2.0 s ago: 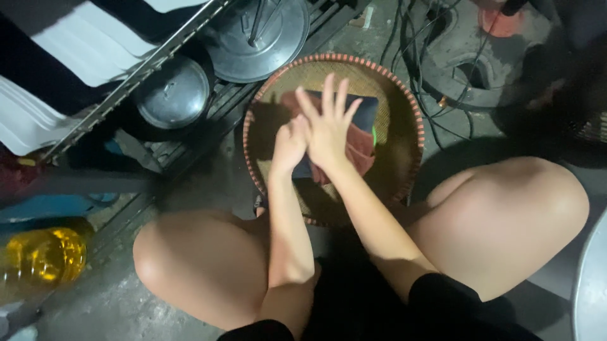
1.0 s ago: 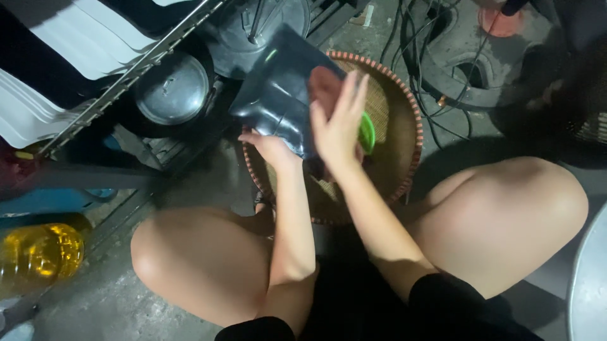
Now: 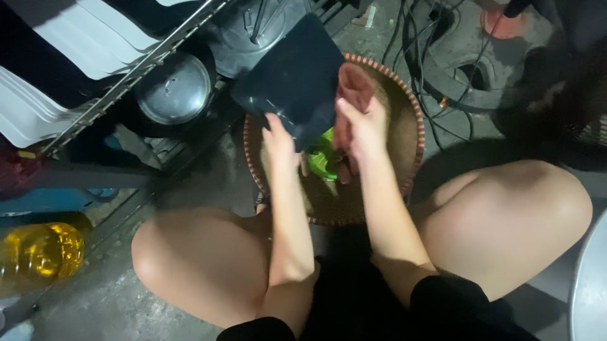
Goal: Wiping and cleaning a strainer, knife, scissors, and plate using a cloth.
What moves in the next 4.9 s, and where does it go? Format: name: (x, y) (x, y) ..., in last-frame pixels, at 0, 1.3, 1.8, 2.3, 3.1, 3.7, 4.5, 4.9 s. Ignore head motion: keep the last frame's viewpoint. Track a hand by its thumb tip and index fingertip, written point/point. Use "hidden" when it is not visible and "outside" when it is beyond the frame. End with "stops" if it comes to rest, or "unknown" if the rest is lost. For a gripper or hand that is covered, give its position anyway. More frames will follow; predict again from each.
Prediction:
black square plate: (292, 81) (318, 76) (312, 83) (311, 93) (291, 100) (311, 95) (306, 99) (304, 98)
reddish-brown cloth: (353, 106) (342, 114) (340, 117) (366, 118) (312, 121) (314, 142) (311, 142) (307, 144)
left hand: (266, 112)/(275, 122) (301, 118)/(305, 112) (300, 117)/(302, 110) (296, 114)/(298, 109) (258, 124)/(276, 112) (275, 130)/(311, 114) (274, 129)/(320, 119) (264, 124)/(320, 106)
right hand: (334, 108)/(338, 89) (339, 104)/(337, 100) (336, 106)/(341, 94) (376, 97)/(377, 79) (281, 153)/(275, 126) (330, 109)/(366, 85) (321, 107)/(329, 82) (322, 101)/(323, 84)

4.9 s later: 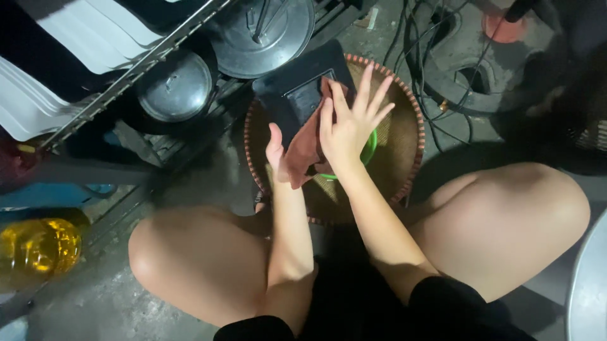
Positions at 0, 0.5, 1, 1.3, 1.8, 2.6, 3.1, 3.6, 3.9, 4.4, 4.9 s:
black square plate: (307, 97) (294, 96) (306, 98) (306, 97) (303, 97) (309, 103) (279, 93) (305, 106) (312, 105) (303, 110) (299, 99)
reddish-brown cloth: (309, 142) (306, 147) (306, 155) (306, 149) (310, 141) (311, 139) (305, 137) (298, 144) (305, 133) (328, 116) (312, 118)
left hand: (267, 121)/(324, 105) (254, 120)/(294, 105) (266, 124)/(328, 128) (268, 126)/(293, 123) (265, 122)/(301, 112) (276, 119)/(307, 109) (244, 130)/(280, 106) (256, 128)/(282, 108) (260, 128)/(286, 102) (275, 125)/(299, 109) (256, 119)/(280, 99)
right hand: (325, 99)/(327, 82) (298, 135)/(294, 129) (326, 115)/(328, 100) (296, 137)/(297, 121) (291, 143)/(295, 116) (297, 128)/(312, 92) (303, 134)/(302, 115) (282, 137)/(273, 118) (280, 115)/(270, 91) (323, 71)/(328, 46) (280, 122)/(267, 105)

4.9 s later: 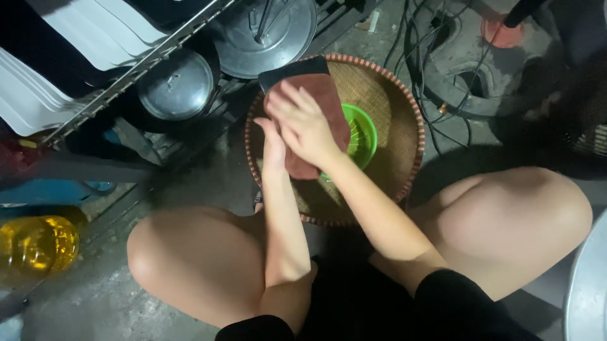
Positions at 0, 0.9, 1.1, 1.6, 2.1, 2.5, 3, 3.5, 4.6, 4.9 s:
black square plate: (300, 99) (299, 108) (303, 105) (290, 89) (294, 94) (274, 87) (292, 87) (310, 109) (305, 124) (308, 132)
reddish-brown cloth: (313, 118) (323, 122) (333, 113) (313, 127) (305, 126) (301, 139) (338, 119) (356, 110) (314, 136) (316, 141)
left hand: (256, 118)/(280, 99) (282, 123)/(291, 116) (279, 121)/(289, 114) (259, 121)/(280, 109) (252, 117)/(273, 90) (232, 123)/(267, 95) (256, 119)/(275, 94) (270, 122)/(292, 107) (263, 123)/(290, 92) (273, 120)/(289, 94)
right hand: (281, 122)/(268, 105) (308, 60)/(310, 46) (334, 47)/(337, 46) (317, 100)/(329, 74) (274, 109)/(265, 83) (280, 147)/(269, 134) (348, 82)/(359, 57) (342, 53)/(332, 59) (296, 78)/(302, 44) (266, 106)/(279, 64)

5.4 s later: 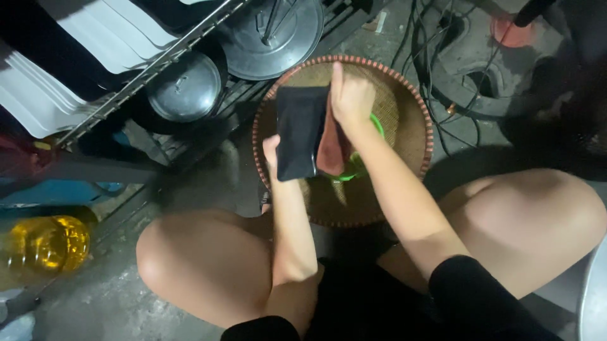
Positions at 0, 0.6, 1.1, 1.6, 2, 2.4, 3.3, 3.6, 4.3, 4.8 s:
black square plate: (305, 132) (288, 130) (265, 133) (291, 135) (309, 102) (294, 115) (287, 129) (289, 118) stops
reddish-brown cloth: (331, 134) (319, 154) (303, 153) (328, 131) (340, 113) (373, 113) (379, 133) (379, 135) (340, 159) (333, 112)
knife with light wooden handle: hidden hidden hidden hidden (313, 142) (313, 142) (313, 142) (313, 142) (329, 126) (364, 99)
left hand: (275, 137)/(295, 115) (300, 113)/(311, 105) (288, 124)/(297, 101) (259, 115)/(278, 94) (275, 121)/(270, 103) (286, 137)/(285, 122) (294, 141)/(271, 155) (268, 141)/(270, 157) (314, 144)/(313, 143) (323, 122)/(322, 110)
right hand: (336, 66)/(341, 86) (304, 91)/(306, 85) (282, 126)/(292, 91) (325, 61)/(322, 85) (371, 46)/(365, 60) (424, 56)/(407, 65) (392, 87)/(388, 91) (390, 94)/(388, 92) (347, 173)/(349, 163) (332, 109)/(335, 101)

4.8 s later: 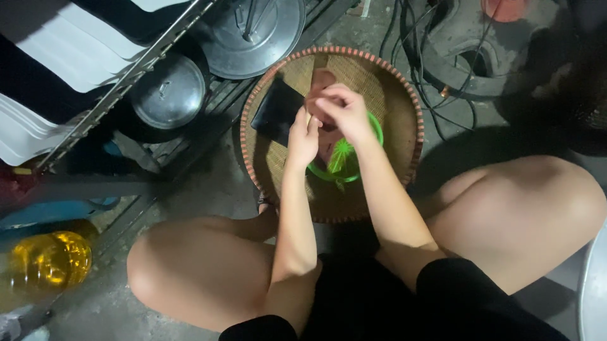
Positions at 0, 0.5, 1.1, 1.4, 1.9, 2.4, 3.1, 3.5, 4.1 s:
reddish-brown cloth: (324, 104) (351, 85) (327, 94) (343, 79) (362, 79) (350, 86) (366, 90) (376, 86) (351, 98)
knife with light wooden handle: (314, 102) (335, 106) (312, 110) (325, 110) (329, 113) (319, 111) (333, 114) (327, 116) (265, 104)
left hand: (315, 115)/(313, 103) (328, 128)/(331, 117) (320, 118)/(319, 108) (329, 121)/(331, 112) (333, 125)/(335, 113) (329, 120)/(330, 111) (344, 125)/(348, 116) (346, 127)/(350, 120) (311, 106)/(308, 97)
right hand: (323, 102)/(325, 93) (346, 73)/(353, 69) (315, 100)/(324, 89) (331, 79)/(345, 75) (357, 64)/(368, 69) (346, 77)/(359, 77) (358, 78)/(382, 69) (373, 70)/(399, 63) (361, 75)/(362, 65)

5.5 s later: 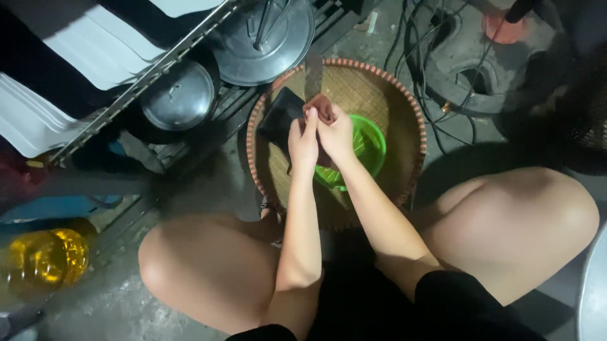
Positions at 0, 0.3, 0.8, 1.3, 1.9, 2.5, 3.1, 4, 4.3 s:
reddish-brown cloth: (322, 114) (314, 115) (304, 119) (313, 118) (325, 164) (333, 171) (341, 149) (322, 165) (321, 152)
knife with light wooden handle: (313, 93) (301, 97) (284, 103) (293, 102) (297, 128) (288, 141) (276, 154) (286, 147) hidden
green plastic strainer: (347, 152) (347, 152) (347, 152) (347, 152) (347, 152) (347, 152) (347, 152) (337, 146) (337, 128)
left hand: (311, 112)/(313, 121) (312, 111)/(310, 106) (283, 112)/(299, 108) (286, 113)/(285, 111) (288, 122)/(291, 118) (266, 130)/(271, 130) (269, 158)/(271, 162) (310, 157)/(309, 164) (309, 132)/(302, 129)
right hand: (309, 111)/(309, 110) (307, 114)/(314, 111) (292, 123)/(296, 99) (302, 119)/(313, 110) (309, 125)/(297, 137) (307, 144)/(303, 133) (334, 108)/(334, 111) (320, 160)/(320, 153) (315, 140)/(314, 136)

